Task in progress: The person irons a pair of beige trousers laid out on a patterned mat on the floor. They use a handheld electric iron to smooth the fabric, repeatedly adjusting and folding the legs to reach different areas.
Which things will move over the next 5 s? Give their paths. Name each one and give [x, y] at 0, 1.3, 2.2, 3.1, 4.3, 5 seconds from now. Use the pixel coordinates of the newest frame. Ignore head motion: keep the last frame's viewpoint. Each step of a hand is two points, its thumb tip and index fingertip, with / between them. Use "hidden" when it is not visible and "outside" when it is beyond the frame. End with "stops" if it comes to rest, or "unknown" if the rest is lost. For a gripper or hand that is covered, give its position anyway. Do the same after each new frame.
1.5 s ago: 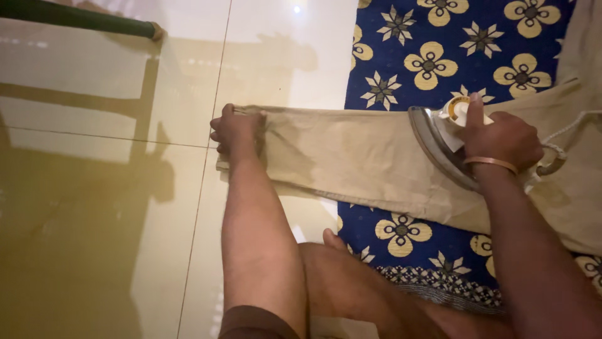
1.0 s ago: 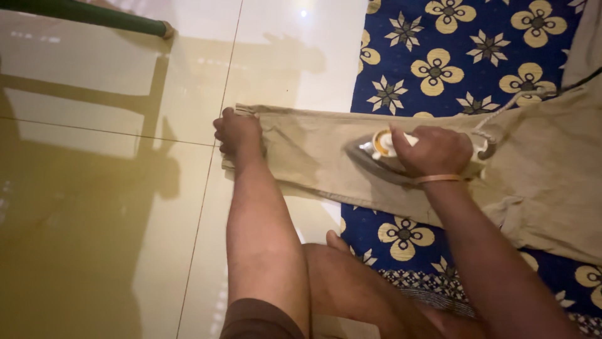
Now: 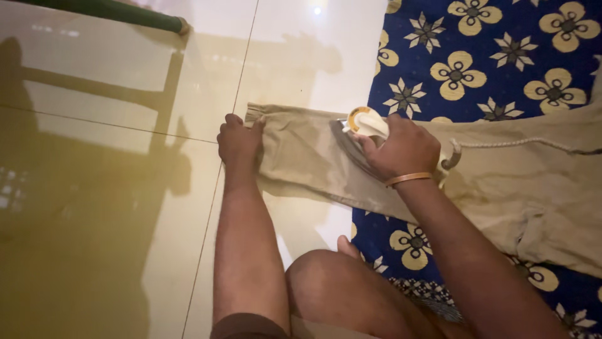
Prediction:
white electric iron: [384, 149] [328, 135] [325, 139] [322, 149] [408, 167] [401, 164]
left hand: [265, 118]/[239, 122] [260, 125]/[260, 96] [259, 128]/[269, 104] [262, 125]/[271, 103] [259, 122]/[266, 105] [329, 176]/[318, 140]
right hand: [356, 141]/[383, 132] [297, 133]/[326, 121] [307, 154]/[323, 129] [307, 172]/[321, 145] [387, 182]/[416, 157] [368, 163]/[406, 152]

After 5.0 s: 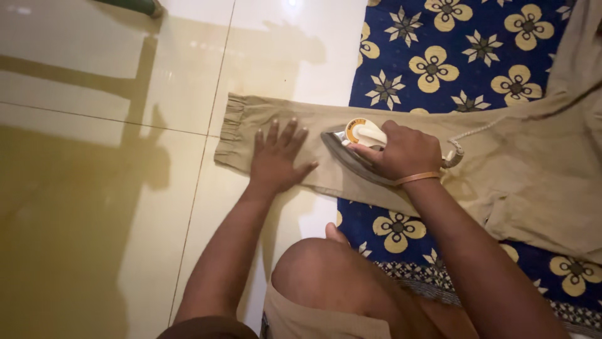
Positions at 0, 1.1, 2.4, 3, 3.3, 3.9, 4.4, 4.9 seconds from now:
white electric iron: [381, 151] [382, 159] [373, 160] [342, 138] [328, 134] [303, 119] [301, 123] [329, 146]
left hand: [313, 164]/[302, 129] [270, 140]/[255, 114] [268, 137]/[256, 113] [254, 137]/[251, 109] [254, 140]/[251, 111] [256, 141]/[250, 108] [255, 145]/[251, 112] [261, 142]/[249, 112]
right hand: [350, 149]/[386, 139] [361, 157]/[387, 146] [355, 168]/[378, 156] [315, 133]/[342, 127] [299, 126]/[327, 124] [277, 108]/[309, 113] [276, 116]/[304, 111] [305, 145]/[331, 134]

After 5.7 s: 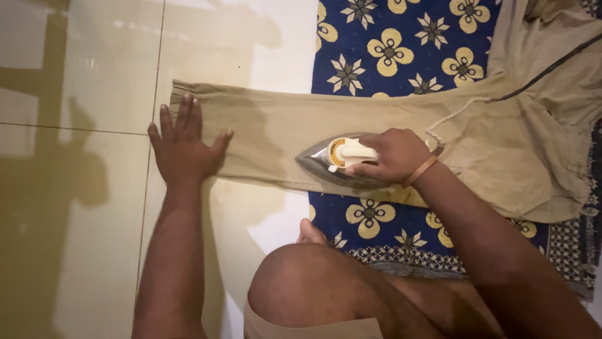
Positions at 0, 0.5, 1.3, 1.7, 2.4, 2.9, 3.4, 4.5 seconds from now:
white electric iron: [359, 158] [376, 163] [368, 128] [370, 135] [364, 126] [349, 123] [318, 104] [257, 95]
left hand: [229, 134]/[194, 99] [230, 134]/[197, 100] [229, 131]/[195, 97] [228, 130]/[194, 97] [228, 133]/[193, 99] [222, 133]/[186, 100] [221, 133]/[185, 99] [217, 133]/[182, 99]
right hand: [349, 172]/[363, 150] [368, 182]/[376, 156] [357, 101]/[380, 114] [360, 135]/[371, 120] [351, 98]/[372, 106] [333, 104]/[357, 105] [296, 91]/[325, 89] [232, 75]/[268, 76]

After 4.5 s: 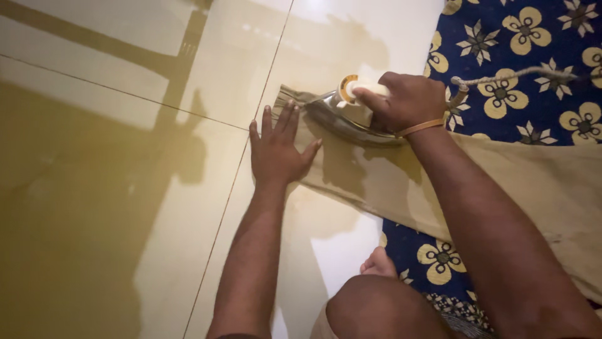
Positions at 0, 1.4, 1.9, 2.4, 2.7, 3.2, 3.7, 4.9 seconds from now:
white electric iron: [371, 113] [589, 185] [581, 181] [576, 179] [582, 171] [580, 178] [585, 165] [594, 168]
left hand: [319, 143]/[295, 105] [313, 145]/[291, 106] [328, 128]/[311, 109] [457, 182]/[456, 137] stops
right hand: [353, 91]/[385, 96] [583, 161]/outside [578, 155]/[596, 170] [573, 155]/[592, 171] [587, 139]/outside [575, 167]/[601, 165] [579, 142]/outside [595, 141]/outside

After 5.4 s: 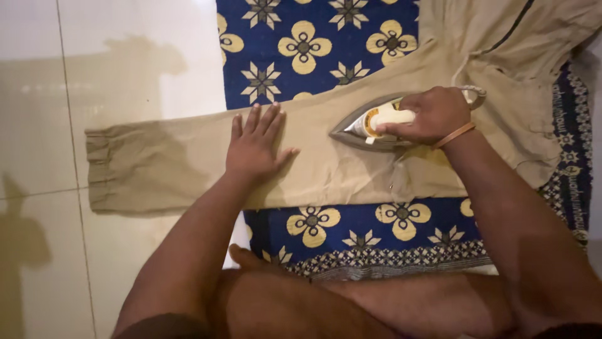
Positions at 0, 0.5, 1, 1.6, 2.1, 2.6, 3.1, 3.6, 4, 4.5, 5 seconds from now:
white electric iron: [395, 121] [372, 161] [365, 155] [365, 167] [355, 164] [351, 170] [343, 161] [338, 153] [324, 183] [316, 152] [327, 133]
left hand: [295, 151]/[280, 112] [291, 146]/[280, 111] [275, 138]/[271, 110] [262, 150]/[247, 114] [257, 150]/[242, 115] [260, 150]/[245, 113] [259, 148]/[245, 113] [253, 147]/[245, 115] [250, 143]/[246, 115] [248, 144]/[243, 116] [265, 165]/[257, 123]
right hand: [379, 132]/[401, 112] [358, 175]/[380, 154] [344, 156]/[376, 142] [350, 178]/[371, 158] [336, 167]/[363, 153] [334, 186]/[357, 167] [325, 165]/[353, 149] [316, 152]/[348, 144] [303, 191]/[335, 175] [292, 136]/[329, 136] [308, 127]/[340, 123]

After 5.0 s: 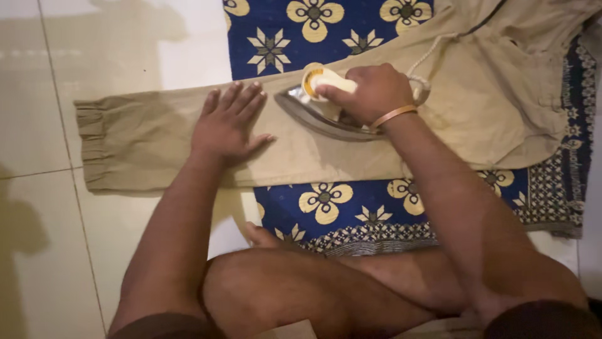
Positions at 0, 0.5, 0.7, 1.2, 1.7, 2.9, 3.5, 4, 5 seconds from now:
white electric iron: [337, 103] [373, 143] [378, 144] [374, 143] [358, 122] [448, 36] [447, 28] [441, 42] [420, 46]
right hand: [319, 95]/[349, 92] [362, 148]/[385, 132] [372, 159]/[387, 141] [362, 158]/[382, 139] [339, 117]/[368, 110] outside/[475, 11] outside/[480, 3] [433, 34]/[458, 20] outside/[442, 23]

